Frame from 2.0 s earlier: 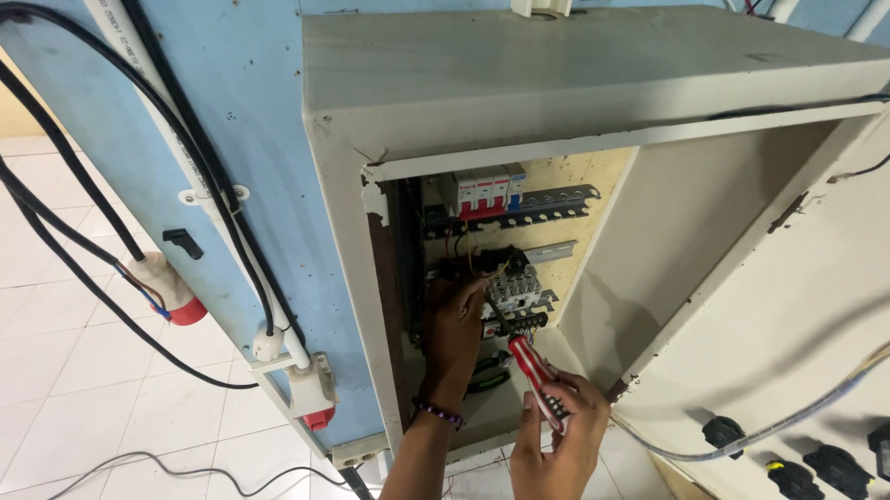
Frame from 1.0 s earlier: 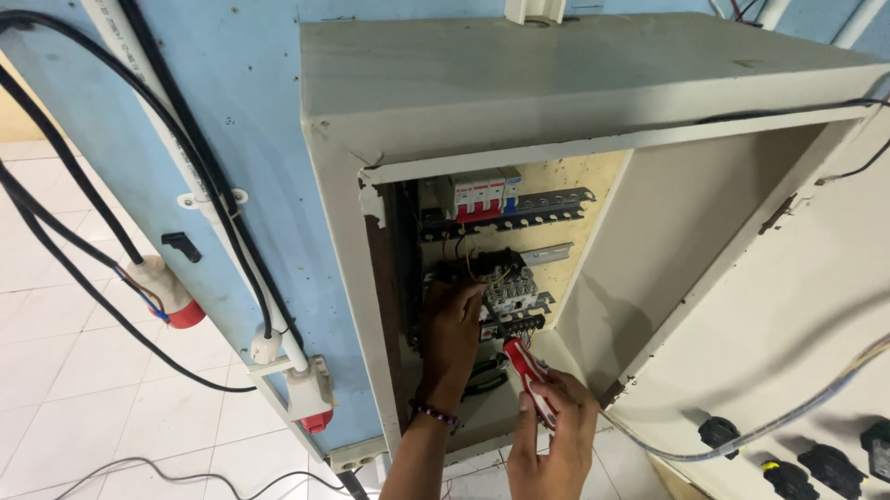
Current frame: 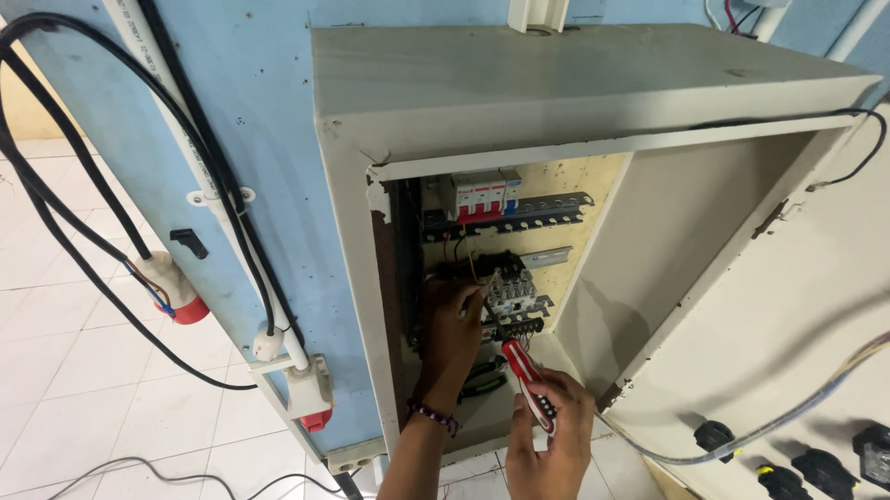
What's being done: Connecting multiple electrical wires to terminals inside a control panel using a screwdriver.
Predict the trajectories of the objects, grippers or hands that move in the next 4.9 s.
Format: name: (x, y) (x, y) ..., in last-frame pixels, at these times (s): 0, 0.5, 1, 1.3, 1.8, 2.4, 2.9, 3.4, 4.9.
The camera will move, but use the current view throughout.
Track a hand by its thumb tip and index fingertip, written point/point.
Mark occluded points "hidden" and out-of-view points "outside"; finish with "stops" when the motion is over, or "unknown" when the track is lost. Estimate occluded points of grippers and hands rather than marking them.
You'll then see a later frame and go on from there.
right hand: (522, 400)/(531, 384) (513, 399)/(528, 382) (518, 396)/(535, 381) (514, 396)/(532, 382) (506, 411)/(528, 384) (512, 394)/(510, 383) (509, 378)/(514, 352) (516, 390)/(529, 360) (521, 365)/(502, 357)

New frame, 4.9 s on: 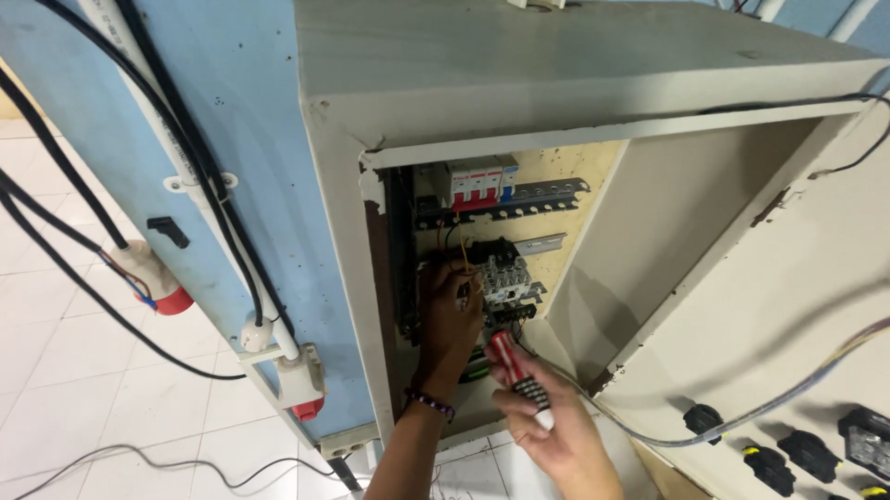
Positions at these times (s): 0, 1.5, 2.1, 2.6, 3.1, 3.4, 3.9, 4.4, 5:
red and white flag-patterned screwdriver: (506, 354) (507, 350) (512, 351) (511, 355) (506, 348) (507, 351) (506, 352) (555, 441) (565, 458)
yellow wire: (463, 250) (463, 250) (463, 250) (463, 250) (463, 250) (463, 250) (463, 250) (458, 258) (434, 252)
left hand: (480, 275)/(480, 275) (481, 275)/(482, 272) (480, 277)/(481, 274) (481, 277)/(480, 275) (480, 275)/(482, 272) (479, 279)/(482, 276) (478, 277)/(481, 278) (469, 287)/(473, 279) (409, 272)/(436, 262)
right hand: (515, 354)/(496, 345) (502, 375)/(508, 342) (525, 364)/(495, 357) (522, 361)/(500, 356) (499, 363)/(505, 329) (498, 372)/(503, 340) (500, 364)/(504, 335) (565, 451)/(542, 440) (576, 462)/(557, 463)

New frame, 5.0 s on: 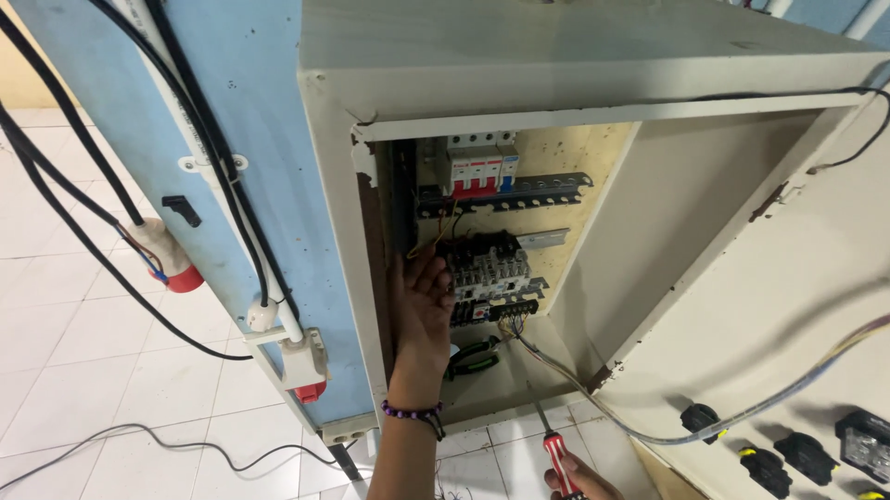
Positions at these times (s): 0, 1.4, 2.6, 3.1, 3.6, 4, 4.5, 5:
red and white flag-patterned screwdriver: (556, 451) (535, 254) (532, 282) (539, 284) (510, 405) (504, 402) (500, 349) (497, 346)
short black wire: (455, 224) (496, 223) (484, 229) (474, 229) (471, 220) stops
left hand: (406, 259)/(433, 251) (436, 320)/(442, 307) (455, 315)/(459, 293) (450, 298)/(453, 277) (448, 281)/(452, 258) (451, 265)/(453, 258) (454, 263)/(461, 257) (456, 262)/(463, 258)
right hand: (567, 456)/(549, 456) (512, 250)/(508, 243) (496, 277)/(492, 276) (500, 279)/(499, 271) (496, 418)/(493, 399) (504, 417)/(501, 397) (494, 372)/(503, 335) (510, 362)/(505, 343)

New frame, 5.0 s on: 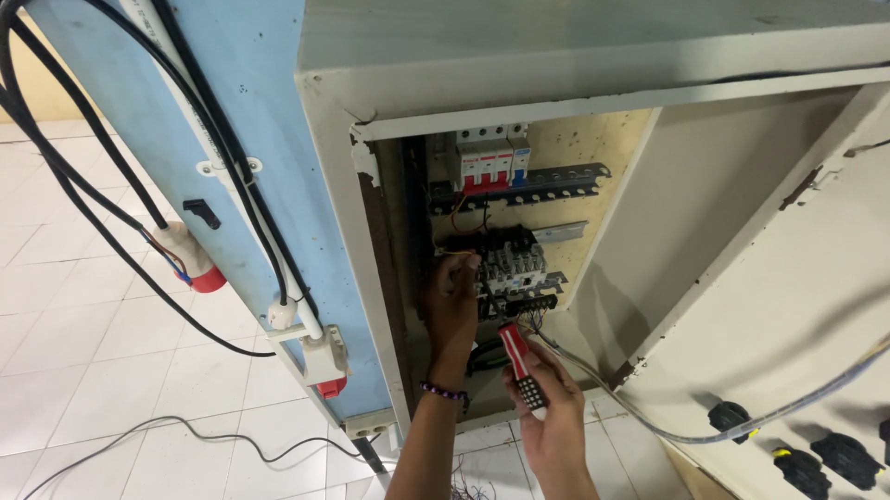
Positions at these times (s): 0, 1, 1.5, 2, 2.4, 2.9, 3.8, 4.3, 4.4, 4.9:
right hand: (528, 361)/(523, 341) (510, 367)/(537, 348) (525, 376)/(546, 355) (514, 374)/(524, 362) (514, 372)/(522, 360) (518, 368)/(522, 360) (524, 382)/(547, 368) (515, 390)/(547, 366) (513, 392)/(548, 364) (522, 381)/(548, 363)

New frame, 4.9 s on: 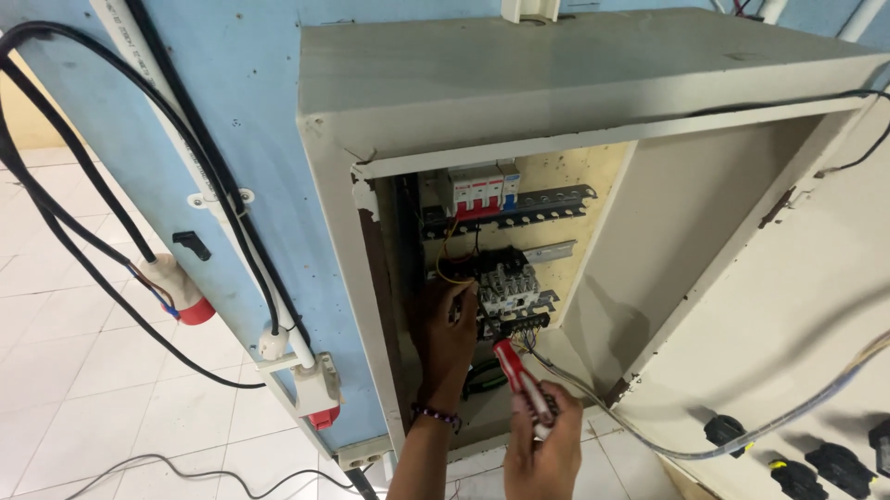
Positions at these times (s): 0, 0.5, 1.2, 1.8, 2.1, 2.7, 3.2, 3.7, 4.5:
red and white flag-patterned screwdriver: (510, 364) (506, 367) (505, 363) (500, 365) (499, 369) (497, 369) (530, 442) (554, 464) (548, 463)
left hand: (476, 285)/(476, 278) (475, 286)/(475, 278) (474, 286)/(474, 280) (472, 289)/(475, 285) (471, 287)/(472, 284) (469, 288)/(472, 285) (450, 286)/(455, 267) (458, 291)/(461, 271) (448, 297)/(452, 277)
right hand: (519, 403)/(544, 383) (504, 413)/(534, 389) (509, 379)/(501, 376) (489, 376)/(484, 375) (501, 360)/(476, 364) (500, 358)/(482, 356) (528, 431)/(513, 435) (553, 459)/(540, 457) (549, 460)/(531, 462)

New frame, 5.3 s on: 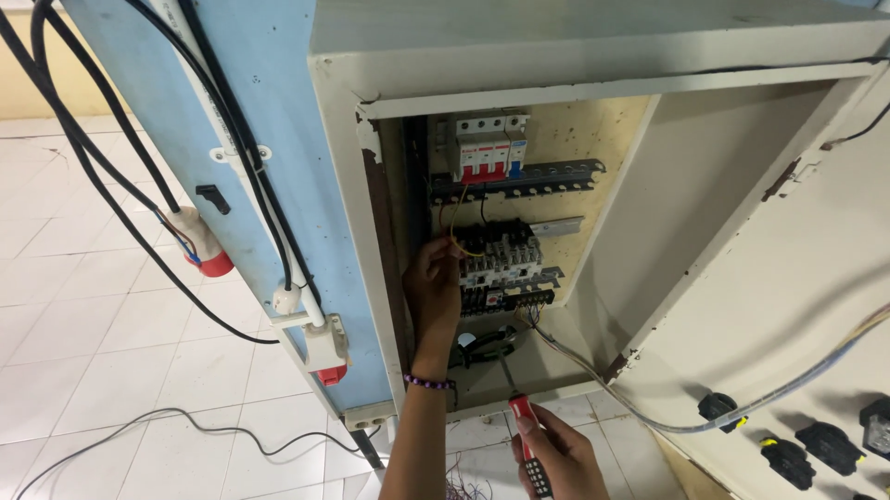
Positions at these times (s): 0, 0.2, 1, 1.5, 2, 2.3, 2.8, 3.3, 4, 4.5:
red and white flag-patterned screwdriver: (523, 412) (513, 415) (510, 406) (508, 403) (506, 400) (508, 401) (504, 348) (498, 337) (507, 326) (508, 323)
right hand: (524, 416)/(518, 407) (512, 417)/(502, 411) (509, 406)/(496, 405) (509, 402)/(494, 402) (505, 402)/(492, 400) (508, 402)/(496, 400) (499, 354)/(491, 359) (497, 331)/(490, 339) (500, 356)/(525, 340) (511, 354)/(538, 333)

